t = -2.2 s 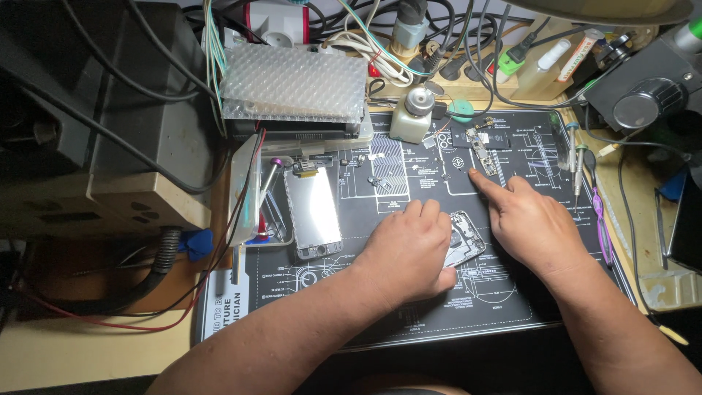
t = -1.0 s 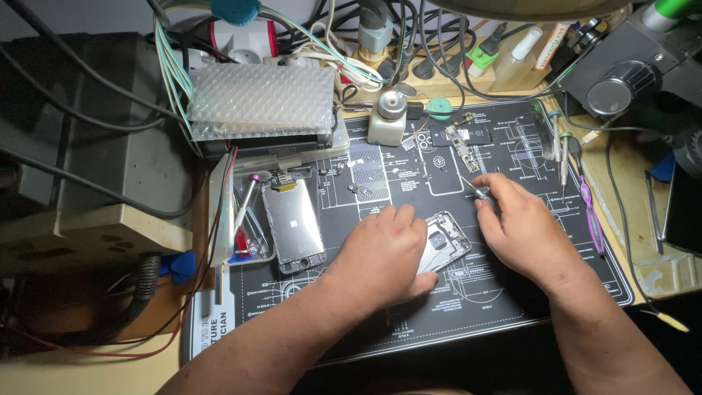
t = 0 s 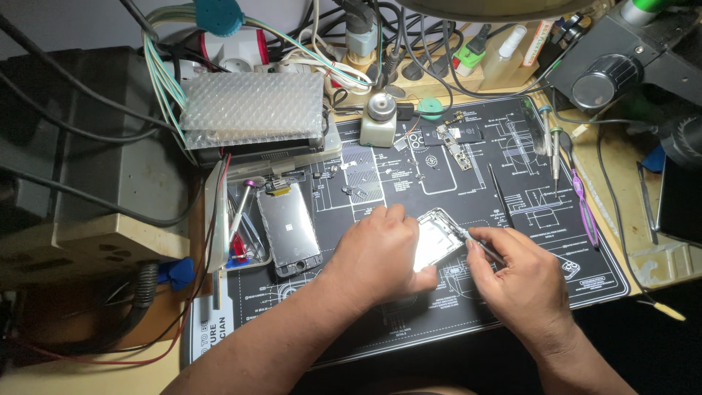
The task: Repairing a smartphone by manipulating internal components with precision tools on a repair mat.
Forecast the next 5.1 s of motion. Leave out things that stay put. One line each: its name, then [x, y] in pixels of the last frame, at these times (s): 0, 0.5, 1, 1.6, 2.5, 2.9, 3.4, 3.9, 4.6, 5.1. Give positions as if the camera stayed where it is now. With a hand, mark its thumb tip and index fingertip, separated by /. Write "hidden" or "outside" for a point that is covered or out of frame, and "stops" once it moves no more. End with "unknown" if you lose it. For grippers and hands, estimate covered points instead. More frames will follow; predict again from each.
silver precision screwdriver: [485, 248] [483, 249] [484, 249] [460, 232] [461, 232] [474, 244] [477, 246] [476, 244] [465, 196] hidden
right hand: [473, 245]/[471, 234] [472, 247]/[470, 237] [471, 246]/[471, 236] [464, 242]/[482, 260] [464, 241]/[488, 264] [465, 246]/[484, 249] [467, 240]/[483, 253] [465, 243]/[481, 248] [476, 217]/[471, 190] [472, 192]/[450, 170]

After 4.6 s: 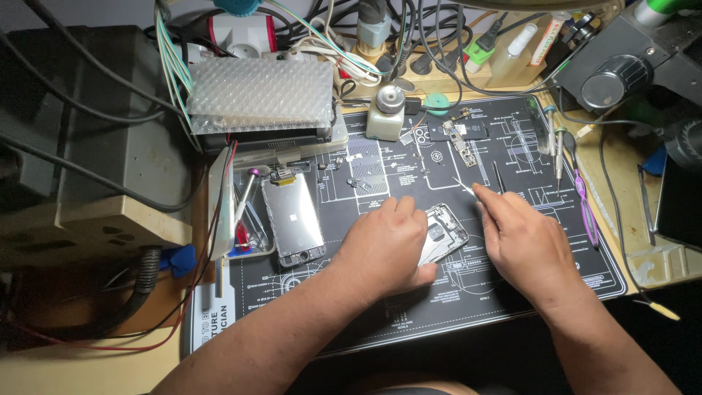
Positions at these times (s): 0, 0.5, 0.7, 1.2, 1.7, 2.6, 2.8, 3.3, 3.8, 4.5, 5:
silver precision screwdriver: [471, 192] hidden hidden hidden [462, 252] [445, 243] [445, 242] [445, 243] [445, 244] [433, 239] [433, 241]
left hand: [430, 272]/[410, 236] [431, 271]/[408, 233] [430, 271]/[407, 232] [431, 272]/[406, 233] [414, 276]/[400, 243] [420, 269]/[395, 242] [419, 269]/[395, 244] [418, 268]/[395, 243] [419, 269]/[395, 243] stops
right hand: [481, 213]/[476, 186] [478, 188]/[455, 165] [472, 189]/[450, 164] [481, 193]/[454, 169] [456, 257]/[456, 246] [447, 249]/[446, 240] [447, 250]/[446, 239] [447, 250]/[446, 239] [447, 250]/[445, 239] [438, 247]/[455, 266] [439, 253]/[459, 268]

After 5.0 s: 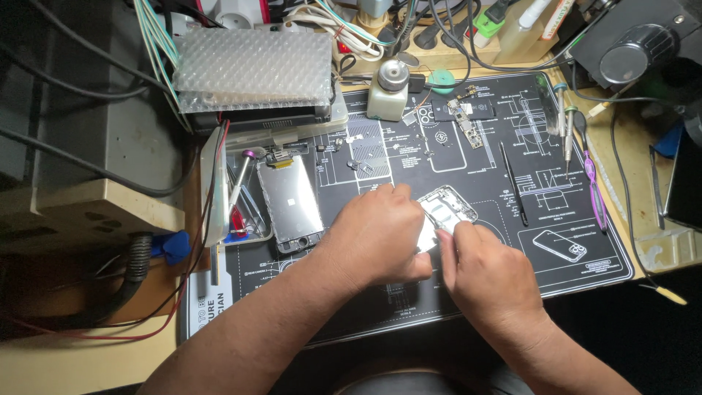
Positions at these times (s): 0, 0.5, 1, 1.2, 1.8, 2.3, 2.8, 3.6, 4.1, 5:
silver precision screwdriver: [438, 226] [451, 236] [444, 227] [443, 227] [443, 228] [443, 228] [451, 238] [452, 236] [446, 227] [488, 158]
right hand: [444, 238]/[464, 255] [436, 239]/[472, 241] [452, 235]/[470, 249] [451, 237]/[470, 252] [451, 235]/[471, 250] [451, 238]/[468, 250] [446, 239]/[471, 246] [446, 238]/[473, 244] [454, 232]/[477, 250] [497, 169]/[491, 154]

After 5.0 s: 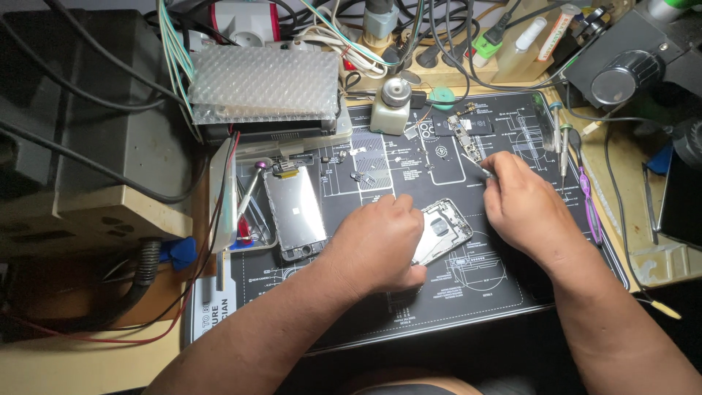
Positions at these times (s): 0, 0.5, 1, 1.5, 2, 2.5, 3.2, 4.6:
silver precision screwdriver: [485, 172] [496, 181] [507, 191] [518, 200] [529, 165] [544, 164] stops
black tweezers: [510, 197] [510, 197] [510, 197] [510, 197] [510, 197] [496, 172] [500, 151] [483, 177]
left hand: [417, 272]/[404, 237] [416, 273]/[405, 235] [417, 273]/[404, 237] [418, 232]/[404, 223] [410, 222]/[405, 220] [415, 215]/[403, 218] stops
right hand: [494, 183]/[488, 168] [475, 174]/[455, 153] [486, 191]/[461, 157] [516, 211]/[515, 182] [515, 179]/[514, 174] [496, 184]/[512, 190] [483, 163]/[478, 157] [459, 193]/[457, 188]

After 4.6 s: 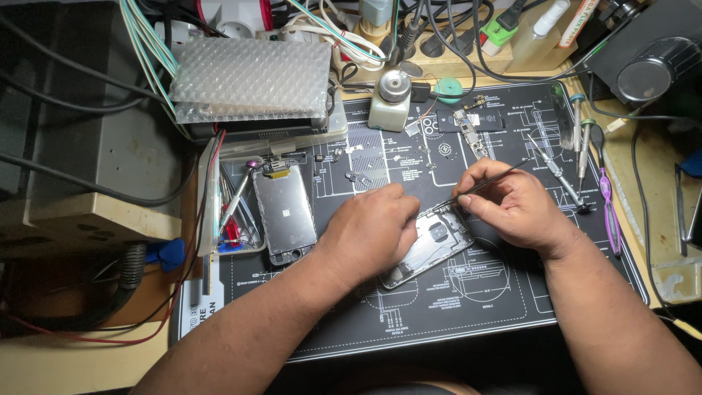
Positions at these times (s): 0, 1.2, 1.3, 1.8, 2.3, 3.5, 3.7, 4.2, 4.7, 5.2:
right hand: [461, 197]/[459, 191] [458, 197]/[456, 195] [457, 197]/[456, 195] [464, 197]/[463, 192] [462, 197]/[462, 192] [460, 204]/[461, 204] [460, 207]/[461, 206] [475, 194]/[476, 191] [473, 200]/[474, 198] [472, 201]/[474, 201]

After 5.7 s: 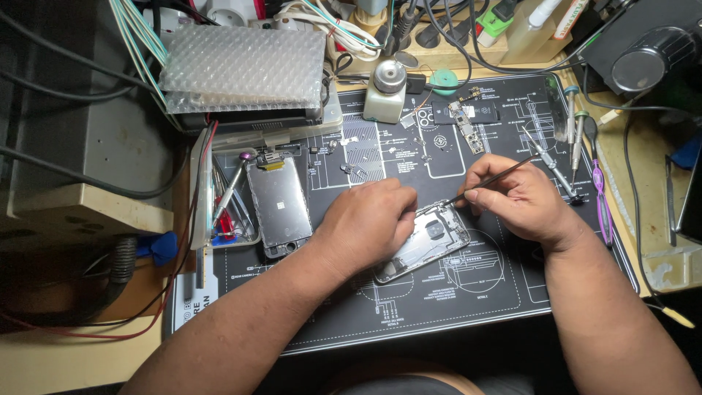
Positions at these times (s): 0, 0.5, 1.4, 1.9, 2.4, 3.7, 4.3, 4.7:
silver phone rear housing: [422, 241] [422, 241] [419, 230] stops
black tweezers: [490, 180] [489, 180] [504, 173] [501, 176] [527, 166] [433, 86] stops
left hand: [409, 213]/[405, 215] [410, 214]/[406, 214] [400, 205]/[392, 206] [399, 205]/[399, 200] [407, 202]/[400, 198] [388, 148]/[364, 94] stops
right hand: [466, 193]/[466, 196] [469, 190]/[471, 188] [478, 183]/[482, 175] [478, 174]/[483, 168] [502, 156]/[500, 152] [433, 96]/[419, 86] [435, 92]/[422, 80] [435, 88]/[421, 80]

